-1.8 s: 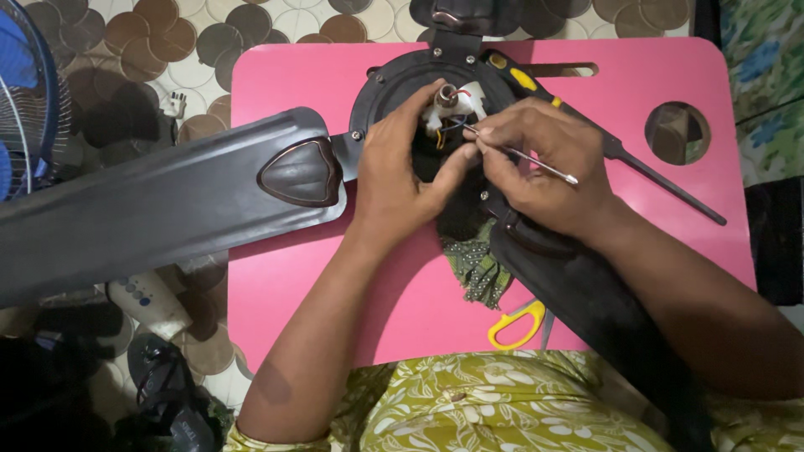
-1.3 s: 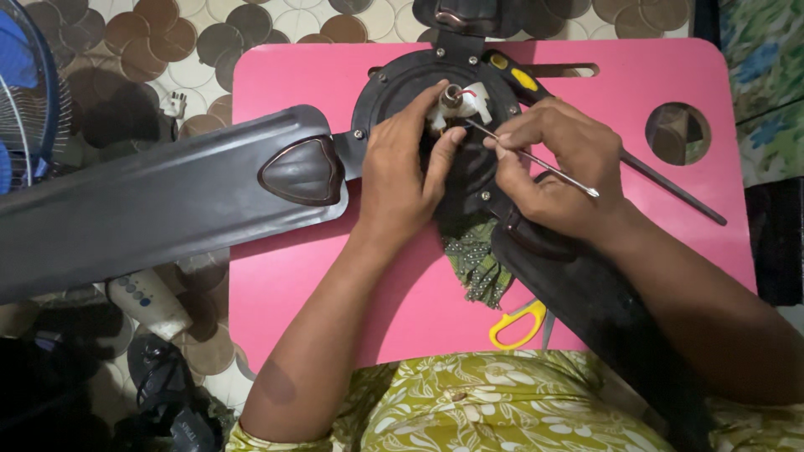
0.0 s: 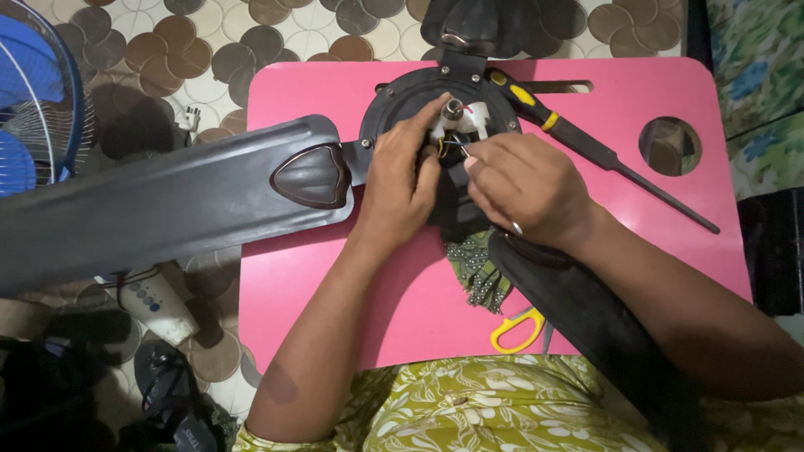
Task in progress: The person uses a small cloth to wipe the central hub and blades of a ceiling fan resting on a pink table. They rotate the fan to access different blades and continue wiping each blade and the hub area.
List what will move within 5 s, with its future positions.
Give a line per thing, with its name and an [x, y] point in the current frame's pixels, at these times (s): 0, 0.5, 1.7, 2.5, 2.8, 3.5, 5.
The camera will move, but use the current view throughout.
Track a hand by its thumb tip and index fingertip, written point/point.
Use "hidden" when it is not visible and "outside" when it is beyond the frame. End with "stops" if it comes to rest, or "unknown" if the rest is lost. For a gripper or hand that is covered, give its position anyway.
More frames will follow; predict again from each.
black ceiling fan: [440, 144] [441, 146] [446, 154] [454, 164] [448, 157] [447, 152] [438, 151]
thin metal rod: [487, 186] [464, 153] [499, 95] [510, 80] [551, 94] [533, 83] [540, 146]
left hand: [429, 155]/[443, 94] [434, 156]/[445, 97] [463, 167]/[449, 103] [466, 117]/[459, 110] [446, 105]/[450, 106] [440, 96]/[449, 101] [439, 99]/[446, 106]
right hand: [475, 179]/[476, 167] [475, 178]/[475, 170] [471, 97]/[469, 87] [462, 97]/[463, 85] [523, 69]/[484, 63] [503, 96]/[497, 89] [506, 137]/[511, 134]

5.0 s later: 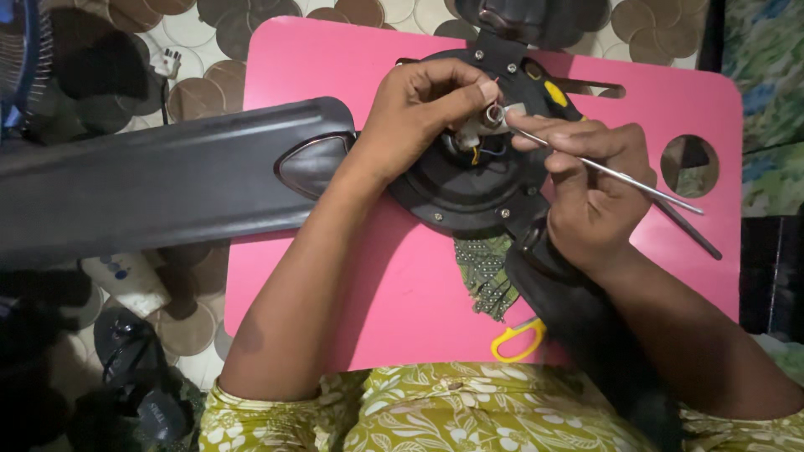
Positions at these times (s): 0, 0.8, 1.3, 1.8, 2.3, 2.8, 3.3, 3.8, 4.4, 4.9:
black ceiling fan: [472, 148] [477, 150] [475, 153] [470, 150] [481, 144] [493, 144] [484, 144] [479, 154] [466, 160] [475, 157]
thin metal rod: [601, 168] [606, 125] [555, 176] [535, 157] [584, 132] [567, 248] [582, 234] [595, 225] [515, 125] [500, 122]
left hand: [487, 89]/[491, 98] [488, 86]/[492, 96] [488, 84]/[488, 92] [484, 83]/[487, 91] [505, 147]/[517, 95] [521, 171]/[537, 99] [494, 148]/[509, 86] [479, 192]/[442, 77] [349, 305]/[303, 179] [348, 297]/[307, 180]
right hand: [561, 149]/[570, 149] [549, 105]/[552, 108] [528, 171]/[525, 159] [493, 148]/[507, 163] [524, 129]/[561, 136] [503, 297]/[551, 183] [524, 282]/[580, 170] [534, 270]/[601, 160] [480, 126]/[485, 85] [492, 91]/[482, 82]

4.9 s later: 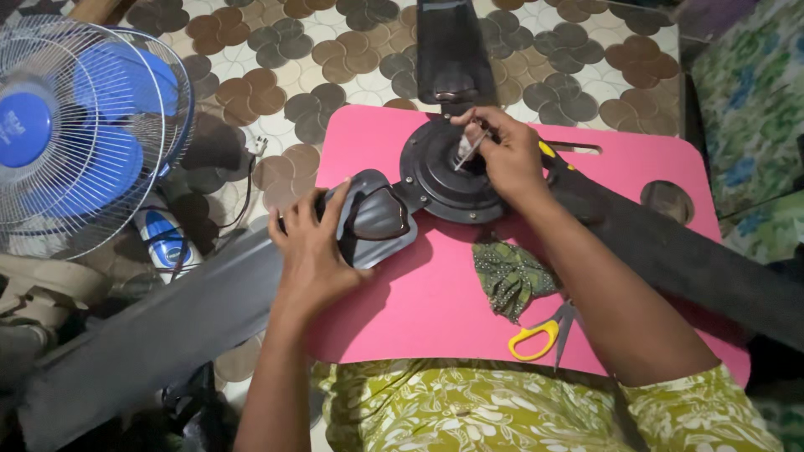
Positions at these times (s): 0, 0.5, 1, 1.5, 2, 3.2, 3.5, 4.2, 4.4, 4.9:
black ceiling fan: [459, 167] [457, 159] [448, 159] [447, 150] [451, 149] [453, 155] [453, 157] [463, 159] [468, 155] [468, 155]
thin metal rod: [475, 146] [474, 146] [476, 236] [492, 247] [510, 259] stops
green dotted cloth: [510, 275] [510, 275] [510, 275] [510, 275] [510, 275] [510, 275] [510, 275] [510, 275] [523, 256] [448, 259]
left hand: [373, 276]/[347, 182] [379, 279]/[348, 186] [414, 244]/[361, 173] [411, 243]/[364, 174] [409, 243]/[373, 179] [398, 249]/[376, 177] [401, 250]/[375, 179] [456, 230]/[404, 164] [485, 228]/[451, 168] [435, 198]/[490, 169]
right hand: [467, 126]/[461, 123] [463, 125]/[452, 111] [493, 268]/[480, 257] [404, 197]/[415, 190] [406, 196]/[410, 186] [500, 165]/[516, 162] [503, 168]/[514, 165] [502, 247]/[482, 211] [544, 294]/[530, 240] [465, 275]/[456, 219]

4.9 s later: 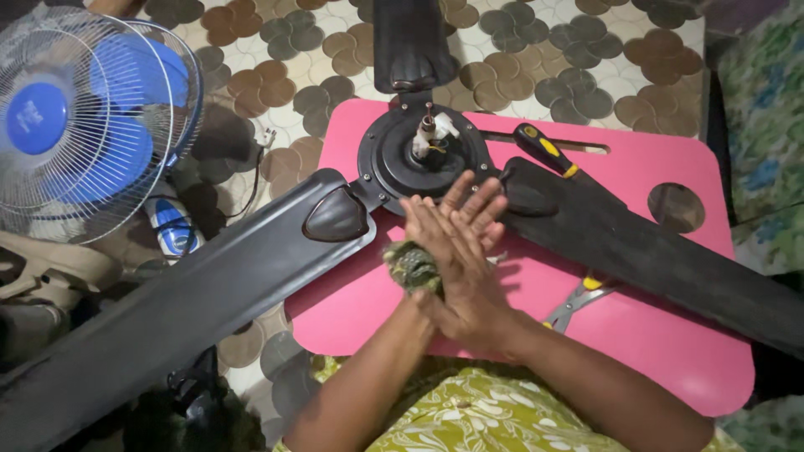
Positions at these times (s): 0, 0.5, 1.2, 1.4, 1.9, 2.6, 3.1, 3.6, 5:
black ceiling fan: [422, 161] [422, 161] [422, 161] [424, 162] [421, 163] [409, 156] [406, 161] [422, 177] [420, 181]
green dotted cloth: [415, 266] [577, 104] [463, 183] [489, 152] [459, 222] [360, 197] [377, 269] [404, 81] [394, 109]
left hand: [404, 203]/[462, 173] [468, 241]/[462, 199] [442, 232]/[407, 176] [443, 230]/[407, 178] [431, 224]/[408, 172] [376, 268]/[312, 175] [373, 280]/[310, 184] [448, 253]/[388, 159] [443, 255]/[386, 171]
right hand: [416, 287]/[413, 227] [579, 127]/[583, 113] [507, 211]/[474, 199] [515, 177]/[499, 168] [475, 223]/[450, 200] [391, 225]/[364, 211] [412, 251]/[399, 252] [419, 93]/[404, 72] [416, 107]/[402, 101]

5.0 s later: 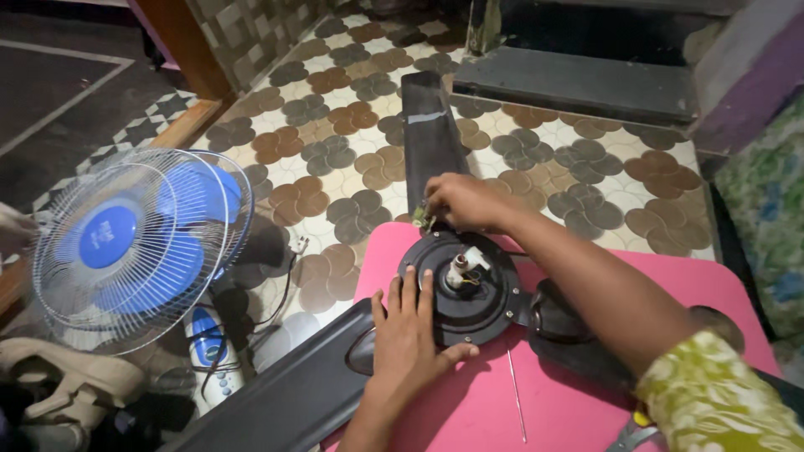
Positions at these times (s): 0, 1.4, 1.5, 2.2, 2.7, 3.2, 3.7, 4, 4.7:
black ceiling fan: [457, 286] [454, 287] [452, 286] [455, 288] [450, 282] [450, 269] [441, 265] stops
green dotted cloth: [425, 216] [455, 208] [453, 211] [424, 225] [536, 236] [505, 301] [522, 312] [568, 309] [506, 286]
left hand: [477, 355]/[421, 272] [477, 350]/[418, 271] [477, 349]/[418, 270] [481, 350]/[419, 273] [473, 344]/[419, 271] [468, 331]/[423, 262] [463, 325]/[429, 258] [466, 326]/[433, 256] [470, 332]/[459, 274]
right hand: [442, 213]/[429, 207] [468, 207]/[455, 195] [468, 213]/[459, 203] [428, 212]/[413, 199] [548, 230]/[528, 221] [524, 343]/[508, 309] [537, 341]/[524, 320] [597, 323]/[571, 312] [528, 297]/[518, 294]

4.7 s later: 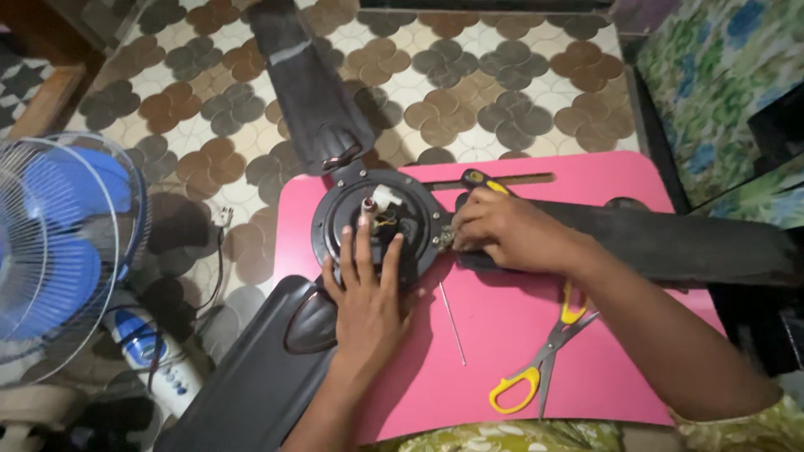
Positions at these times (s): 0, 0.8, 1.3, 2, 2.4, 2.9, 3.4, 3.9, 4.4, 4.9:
black ceiling fan: [378, 231] [381, 235] [375, 229] [378, 220] [363, 225] [349, 226] [342, 222] [348, 218] [355, 217] [358, 214]
green dotted cloth: [447, 237] [455, 220] [491, 218] [418, 262] [285, 330] [276, 344] [317, 300] [320, 281] [314, 270] [408, 277]
left hand: [420, 291]/[396, 236] [420, 294]/[399, 241] [419, 290]/[402, 238] [351, 344]/[265, 260] [298, 382]/[213, 294] [295, 380]/[212, 299] [295, 378]/[225, 299] [298, 375]/[251, 305] [302, 375]/[263, 313] [302, 375]/[253, 303]
right hand: [472, 244]/[461, 243] [487, 221]/[463, 218] [488, 217]/[484, 203] [434, 251]/[411, 233] [321, 344]/[273, 329] [289, 336]/[264, 328] [340, 303]/[317, 293] [345, 281]/[317, 274] [338, 268]/[310, 260] [430, 280]/[408, 267]

